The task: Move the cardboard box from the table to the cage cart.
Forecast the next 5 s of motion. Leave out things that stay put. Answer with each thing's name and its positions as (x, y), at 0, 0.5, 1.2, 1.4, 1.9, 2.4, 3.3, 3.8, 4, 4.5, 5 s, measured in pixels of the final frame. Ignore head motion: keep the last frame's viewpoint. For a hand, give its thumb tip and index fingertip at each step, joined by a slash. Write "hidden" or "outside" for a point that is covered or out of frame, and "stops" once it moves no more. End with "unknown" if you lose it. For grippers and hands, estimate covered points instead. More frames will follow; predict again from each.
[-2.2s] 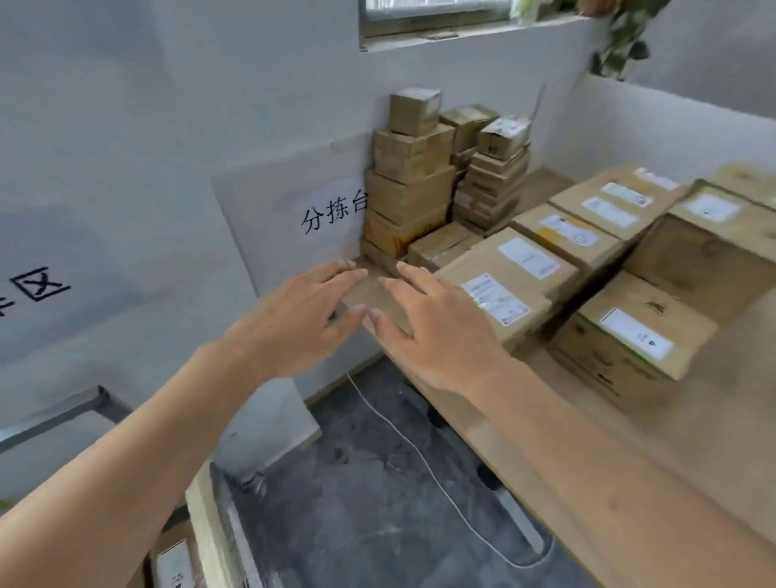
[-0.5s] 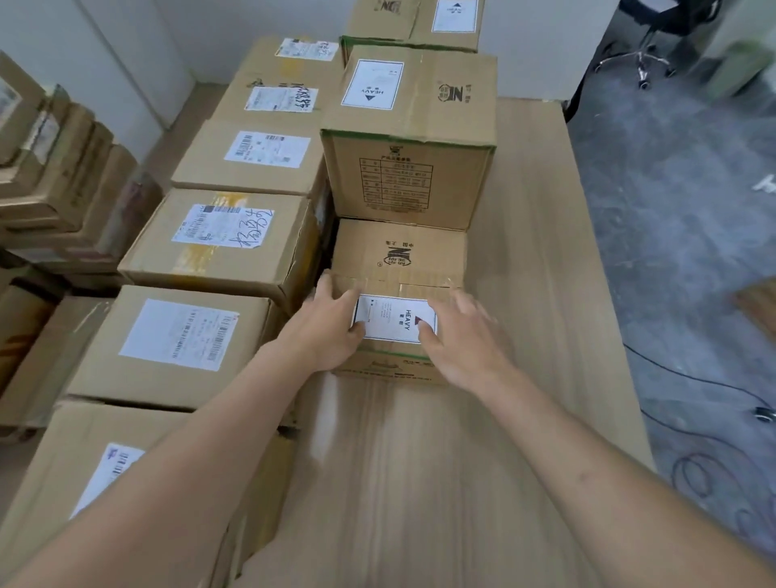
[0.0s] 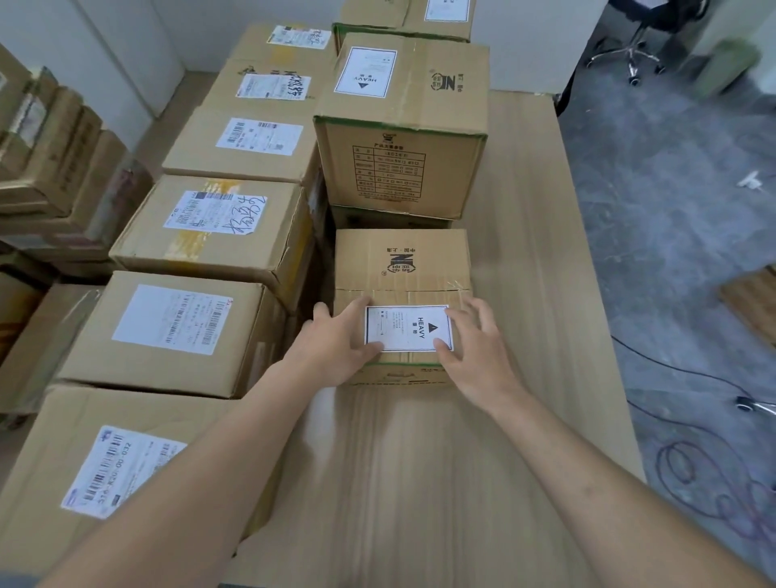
cardboard box with HEAVY label: (403, 303) (409, 305) (442, 300) (435, 320) outside hidden hidden hidden hidden outside outside
left hand: (379, 343)/(367, 292) (386, 352)/(362, 293) (474, 435)/(387, 343) (501, 514)/(362, 415) unknown
right hand: (438, 341)/(446, 312) (433, 347)/(472, 297) (545, 407)/(581, 297) (590, 460)/(625, 304) outside unknown

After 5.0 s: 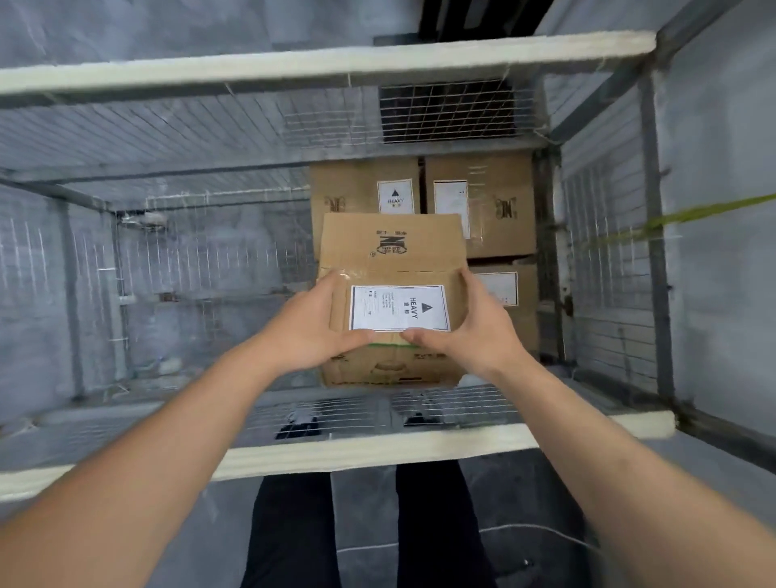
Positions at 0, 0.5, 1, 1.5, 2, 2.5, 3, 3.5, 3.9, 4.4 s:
cardboard box with HEAVY label: (393, 295) (368, 299) (374, 309) (376, 321) (375, 323) (370, 334) stops
left hand: (369, 336)/(346, 274) (369, 347)/(325, 284) (353, 361)/(344, 280) (350, 366)/(346, 297) (342, 336)/(359, 292) (352, 309)/(352, 289) (307, 318)/(335, 241) unknown
right hand: (400, 336)/(441, 269) (384, 346)/(413, 276) (408, 358)/(403, 285) (404, 349)/(404, 298) (399, 331)/(396, 294) (387, 312)/(395, 292) (368, 347)/(401, 293) unknown

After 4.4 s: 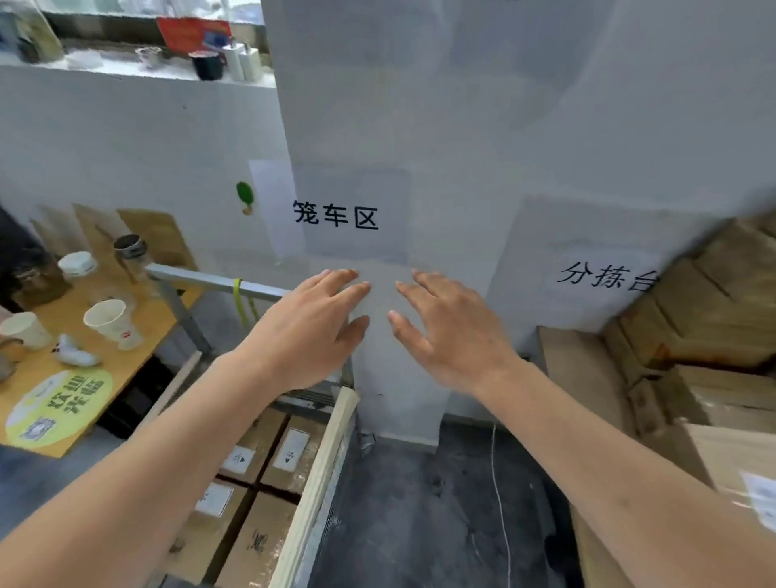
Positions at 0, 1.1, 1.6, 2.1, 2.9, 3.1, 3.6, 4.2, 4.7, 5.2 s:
left hand: (367, 313)/(370, 272) outside unknown
right hand: (393, 312)/(402, 283) outside unknown

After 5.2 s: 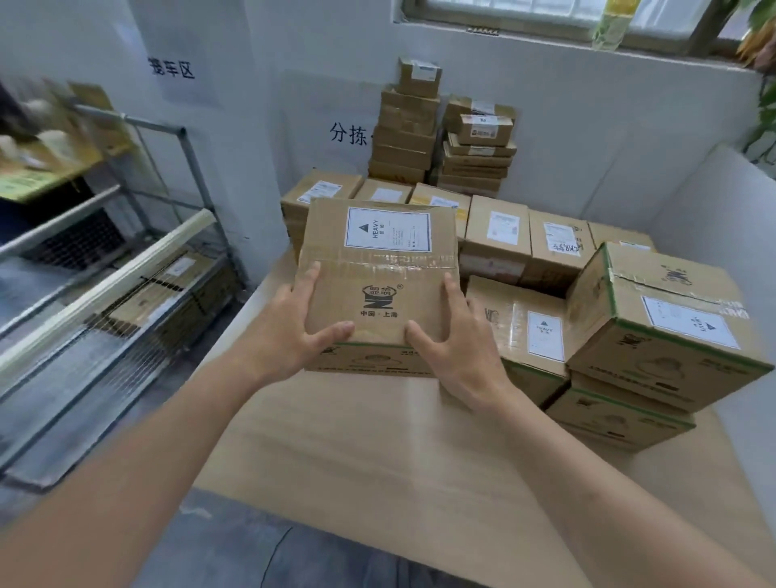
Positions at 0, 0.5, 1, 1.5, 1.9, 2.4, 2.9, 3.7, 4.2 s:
cardboard box with HEAVY label: (378, 281) (195, 290) (47, 290) outside outside outside outside (44, 348) (69, 354)
left hand: (353, 320)/(312, 257) (112, 342)/(64, 278) outside outside outside outside outside (16, 329)/outside (52, 342)/(17, 349)
right hand: (409, 320)/(455, 267) (178, 325)/(229, 262) outside/(53, 250) outside outside outside outside (36, 316)/(42, 305) (64, 331)/(64, 317)

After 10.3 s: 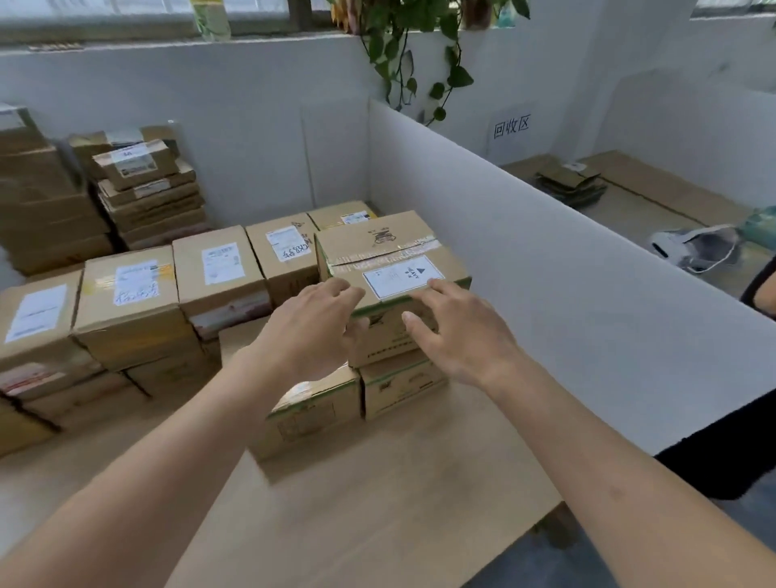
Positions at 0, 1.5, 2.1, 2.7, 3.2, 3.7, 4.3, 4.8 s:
cardboard box with HEAVY label: (390, 276) (375, 281) (316, 305) (31, 584) outside hidden hidden hidden
left hand: (367, 316)/(364, 286) (358, 321)/(302, 260) (307, 414)/(205, 311) outside unknown
right hand: (407, 311)/(415, 289) (409, 302)/(450, 253) (367, 372)/(411, 273) outside/(156, 478) unknown

